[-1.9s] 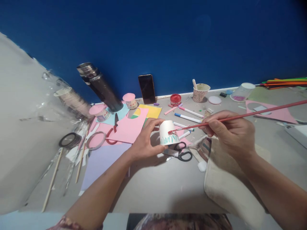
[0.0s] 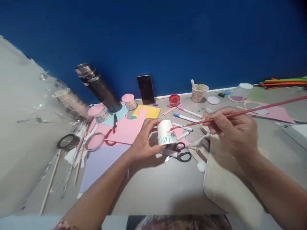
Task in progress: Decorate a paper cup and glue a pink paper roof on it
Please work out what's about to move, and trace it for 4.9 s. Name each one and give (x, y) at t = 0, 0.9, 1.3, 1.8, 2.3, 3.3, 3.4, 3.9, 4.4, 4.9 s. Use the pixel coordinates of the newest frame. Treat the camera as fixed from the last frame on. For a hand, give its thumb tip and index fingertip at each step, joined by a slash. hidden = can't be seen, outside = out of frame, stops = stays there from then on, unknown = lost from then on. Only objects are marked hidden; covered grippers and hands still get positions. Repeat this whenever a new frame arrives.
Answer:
long red paintbrush: (239, 113) (235, 118) (235, 117) (234, 120) (233, 125) (233, 122) (233, 122) (233, 122) (233, 123) (232, 125)
left hand: (163, 145)/(164, 123) (167, 145)/(166, 124) (167, 146)/(166, 124) (168, 146)/(166, 125) (170, 147)/(165, 125) (170, 146)/(166, 126) (170, 147)/(166, 126) (170, 147)/(166, 125) (170, 147)/(166, 126) (167, 145)/(164, 124)
right hand: (214, 113)/(210, 120) (202, 121)/(201, 129) (201, 120)/(201, 128) (203, 121)/(201, 128) (201, 126)/(199, 133) (201, 126)/(200, 131) (202, 125)/(200, 130) (199, 126)/(198, 132) (198, 126)/(197, 133) (208, 124)/(205, 127)

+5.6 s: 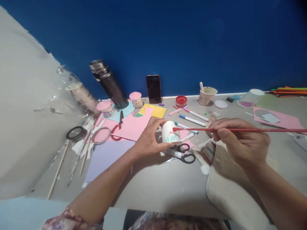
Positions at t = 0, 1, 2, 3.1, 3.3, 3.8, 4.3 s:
long red paintbrush: (241, 130) (241, 129) (243, 124) (261, 119) (257, 118) (258, 118) (253, 119)
left hand: (173, 144)/(170, 123) (173, 145)/(170, 124) (173, 142)/(170, 123) (172, 142)/(170, 119) (166, 141)/(167, 117) (167, 144)/(167, 117) (165, 145)/(166, 118)
right hand: (217, 128)/(215, 131) (215, 129)/(213, 134) (219, 121)/(216, 126) (218, 118)/(216, 125) (218, 117)/(215, 125) (217, 118)/(216, 125) (214, 119)/(213, 126)

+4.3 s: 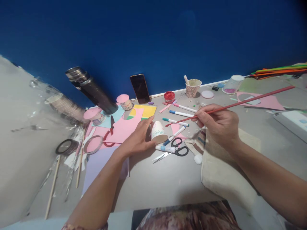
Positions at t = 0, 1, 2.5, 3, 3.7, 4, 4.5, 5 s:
left hand: (158, 143)/(155, 116) (161, 141)/(159, 119) (162, 142)/(161, 121) stops
right hand: (197, 111)/(197, 118) (197, 113)/(195, 119) (195, 116)/(194, 123) (197, 113)/(196, 121) (199, 113)/(196, 121) (198, 112)/(196, 119) (199, 112)/(196, 120) (194, 115)/(194, 124)

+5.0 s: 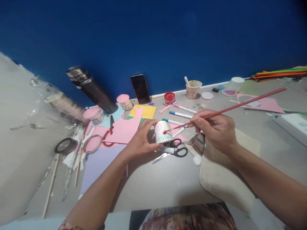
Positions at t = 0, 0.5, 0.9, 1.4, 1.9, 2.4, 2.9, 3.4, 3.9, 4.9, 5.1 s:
white decorated paper cup: (163, 132) (162, 131) (161, 129) (160, 130) (161, 130) (161, 131) (160, 129) (158, 127) (156, 127) (157, 129) (159, 130)
long red paintbrush: (224, 110) (236, 107) (238, 111) (230, 114) (224, 116) (226, 115) (229, 111) (230, 109) (221, 122) (217, 122) (218, 122)
left hand: (161, 143)/(161, 123) (161, 142)/(160, 121) (161, 140)/(158, 120) (162, 140)/(158, 121) (161, 142)/(158, 121) (161, 142)/(159, 121) (161, 139)/(157, 119) (159, 136)/(152, 113) (163, 139)/(153, 114) stops
right hand: (194, 116)/(194, 126) (202, 112)/(198, 117) (202, 116)/(197, 118) (197, 118)/(192, 122) (195, 120)/(191, 123) (196, 119)/(192, 123) (203, 113)/(198, 118) (202, 112)/(197, 116) (191, 124)/(186, 127) (190, 125)/(184, 129) (191, 124)/(186, 127)

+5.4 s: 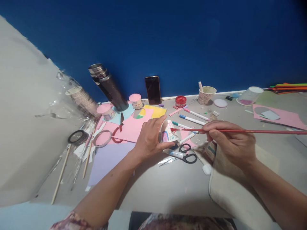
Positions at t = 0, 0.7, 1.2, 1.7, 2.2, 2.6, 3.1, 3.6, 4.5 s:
long red paintbrush: (240, 131) (239, 132) (240, 131) (241, 130) (242, 127) (241, 126) (243, 126) (244, 125) (245, 125)
right hand: (209, 130)/(203, 132) (209, 130)/(202, 132) (209, 131)/(202, 134) (209, 129)/(203, 134) (211, 126)/(206, 131) (210, 127)/(207, 133) (209, 127)/(205, 133) (209, 126)/(206, 132) (215, 124)/(210, 131)

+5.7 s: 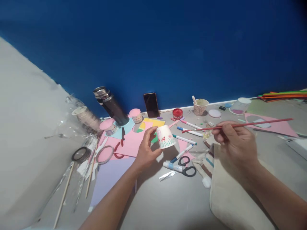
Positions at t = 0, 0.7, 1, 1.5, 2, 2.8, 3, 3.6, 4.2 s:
long red paintbrush: (237, 125) (217, 124) (221, 121) (217, 126) (219, 126) (217, 127) (220, 126) (225, 131) (226, 132)
left hand: (162, 147)/(157, 128) (162, 146)/(156, 128) (161, 147)/(157, 129) (167, 152)/(160, 132) stops
right hand: (221, 122)/(218, 126) (212, 121)/(211, 126) (213, 119)/(213, 122) (201, 127)/(200, 131) (204, 126)/(203, 131) (201, 127)/(199, 132) (202, 126)/(201, 131) (204, 132)/(202, 134) (202, 133)/(200, 135)

